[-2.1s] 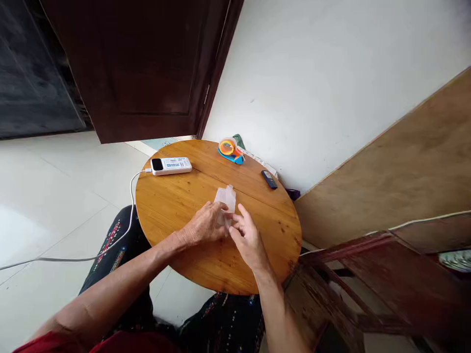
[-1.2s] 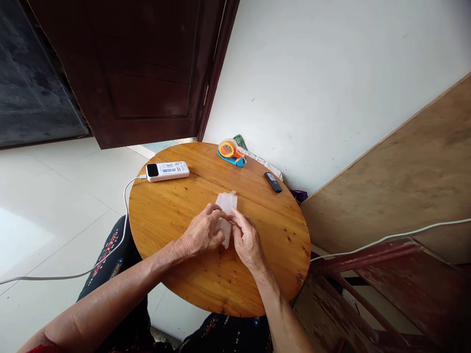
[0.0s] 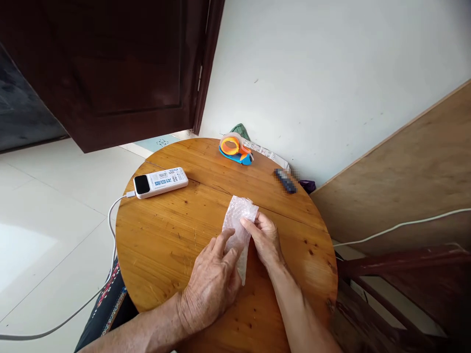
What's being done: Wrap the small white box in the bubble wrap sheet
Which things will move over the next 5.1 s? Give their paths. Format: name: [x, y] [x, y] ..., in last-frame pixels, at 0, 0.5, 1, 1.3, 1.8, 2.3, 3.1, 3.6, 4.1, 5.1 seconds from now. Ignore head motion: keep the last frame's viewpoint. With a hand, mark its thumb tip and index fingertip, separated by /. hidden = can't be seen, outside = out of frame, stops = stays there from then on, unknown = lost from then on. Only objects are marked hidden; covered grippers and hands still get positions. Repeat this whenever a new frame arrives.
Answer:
pinkish bubble wrap sheet: [239, 230] [237, 228] [231, 241] [228, 260] [234, 261] [237, 240] [237, 243] [233, 242] [238, 237] [239, 241]
left hand: [228, 265]/[243, 245] [226, 261]/[242, 245] [219, 251]/[218, 233] [226, 258]/[228, 232] [224, 261]/[228, 243] [244, 249]/[235, 218] [241, 241]/[232, 206] [240, 237]/[236, 210] [237, 238]/[233, 207] [242, 241]/[235, 209]
right hand: [240, 219]/[242, 219] [240, 216]/[240, 213] [241, 241]/[238, 240] [239, 273]/[230, 269] [243, 263]/[234, 258] [242, 231]/[241, 220] [244, 226]/[242, 220] [247, 250]/[239, 228] [241, 264]/[238, 239] [248, 262]/[258, 231]

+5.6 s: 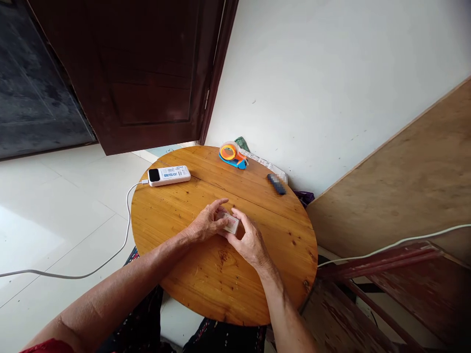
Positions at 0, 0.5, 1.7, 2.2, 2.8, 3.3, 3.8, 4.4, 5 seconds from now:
left hand: [232, 221]/[229, 201] [222, 213]/[220, 193] [222, 218]/[223, 198] [226, 220]/[227, 201] [231, 223]/[228, 201] [230, 237]/[232, 201] [229, 218]/[233, 210] [223, 213]/[231, 205] [228, 222]/[221, 208]
right hand: [228, 231]/[232, 210] [233, 232]/[240, 209] [233, 230]/[232, 222] [245, 222]/[239, 224] [244, 223]/[239, 225] [260, 203]/[256, 204] [258, 192]/[255, 193] [244, 209]/[241, 218] [256, 208]/[252, 214]

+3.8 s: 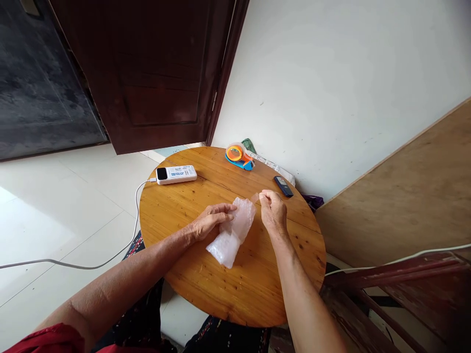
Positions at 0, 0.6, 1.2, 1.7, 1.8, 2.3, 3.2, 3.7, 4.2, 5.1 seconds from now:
pinkish bubble wrap sheet: [233, 232] [229, 232] [236, 220] [234, 223] [234, 222] [237, 226] [234, 233] [230, 234] [224, 229] [225, 236]
small white box with red logo: hidden hidden hidden [228, 232] [228, 232] [228, 232] [228, 232] [261, 228] [282, 237] [282, 237]
left hand: [233, 217]/[237, 210] [228, 213]/[235, 205] [232, 222]/[225, 208] [211, 204]/[212, 202] [212, 204]/[212, 202] [219, 210]/[222, 202] [221, 223]/[225, 212] [220, 261]/[230, 222] [224, 260]/[235, 231] [201, 256]/[207, 232]
right hand: [263, 193]/[260, 194] [249, 209]/[246, 219] [261, 209]/[256, 215] [265, 213]/[263, 214] [265, 213]/[263, 214] [263, 213]/[262, 210] [246, 219]/[245, 209] [257, 233]/[264, 215] [243, 239]/[237, 224] [241, 245]/[245, 231]

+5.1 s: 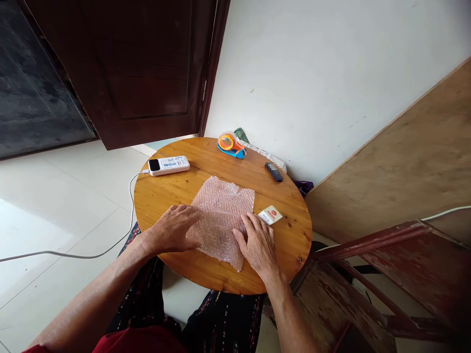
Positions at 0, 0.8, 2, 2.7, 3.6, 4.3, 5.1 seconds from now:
pinkish bubble wrap sheet: [221, 221] [221, 220] [224, 220] [223, 219] [230, 205] stops
small white box with red logo: [270, 216] [275, 217] [225, 215] [225, 216] hidden hidden hidden
left hand: [199, 239]/[204, 217] [244, 265]/[244, 237] [214, 245]/[214, 226] [203, 240]/[203, 246] [222, 204]/[220, 201] [225, 209]/[220, 211] [227, 209]/[220, 211]
right hand: [236, 228]/[240, 215] [266, 213]/[275, 204] [225, 224]/[226, 207] [230, 217]/[229, 201] [234, 213]/[235, 213] [235, 211]/[237, 215] [232, 217]/[225, 217]

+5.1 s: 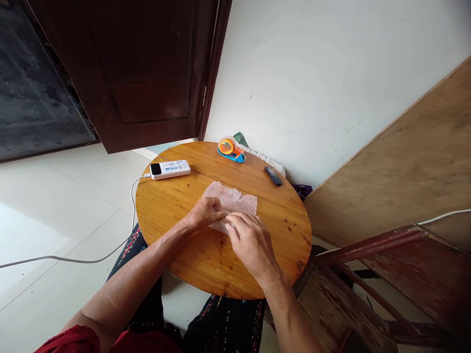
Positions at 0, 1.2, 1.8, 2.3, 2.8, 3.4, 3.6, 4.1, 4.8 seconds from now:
pinkish bubble wrap sheet: [231, 206] [227, 203] [237, 203] [235, 204] [239, 214] [234, 210] [236, 209] [230, 206] [230, 203]
left hand: [227, 213]/[220, 215] [202, 212]/[199, 215] [229, 227]/[233, 227] [222, 221]/[231, 229] [225, 226]/[229, 229] [223, 226]/[228, 229] [224, 226]/[228, 228] [223, 226]/[230, 223] [230, 224]/[228, 216]
right hand: [233, 221]/[226, 221] [219, 222]/[220, 220] [232, 227]/[229, 200] [239, 228]/[229, 203] [256, 225]/[267, 209] [244, 222]/[252, 207] [245, 220]/[250, 204] [233, 216]/[236, 201] [235, 225]/[228, 199]

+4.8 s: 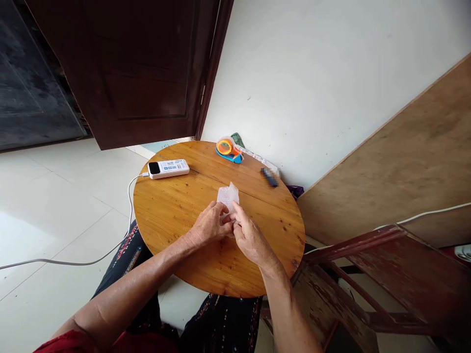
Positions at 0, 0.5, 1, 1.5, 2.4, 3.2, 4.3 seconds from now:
left hand: [228, 223]/[226, 216] [222, 226]/[227, 209] [224, 227]/[229, 204] [223, 228]/[229, 201] [222, 230]/[238, 209] [222, 230]/[235, 218] [223, 226]/[230, 213]
right hand: [234, 225]/[227, 199] [242, 217]/[239, 202] [242, 208]/[242, 202] [238, 199]/[239, 193] [232, 193]/[234, 190] [236, 194]/[236, 192] [232, 196]/[231, 199]

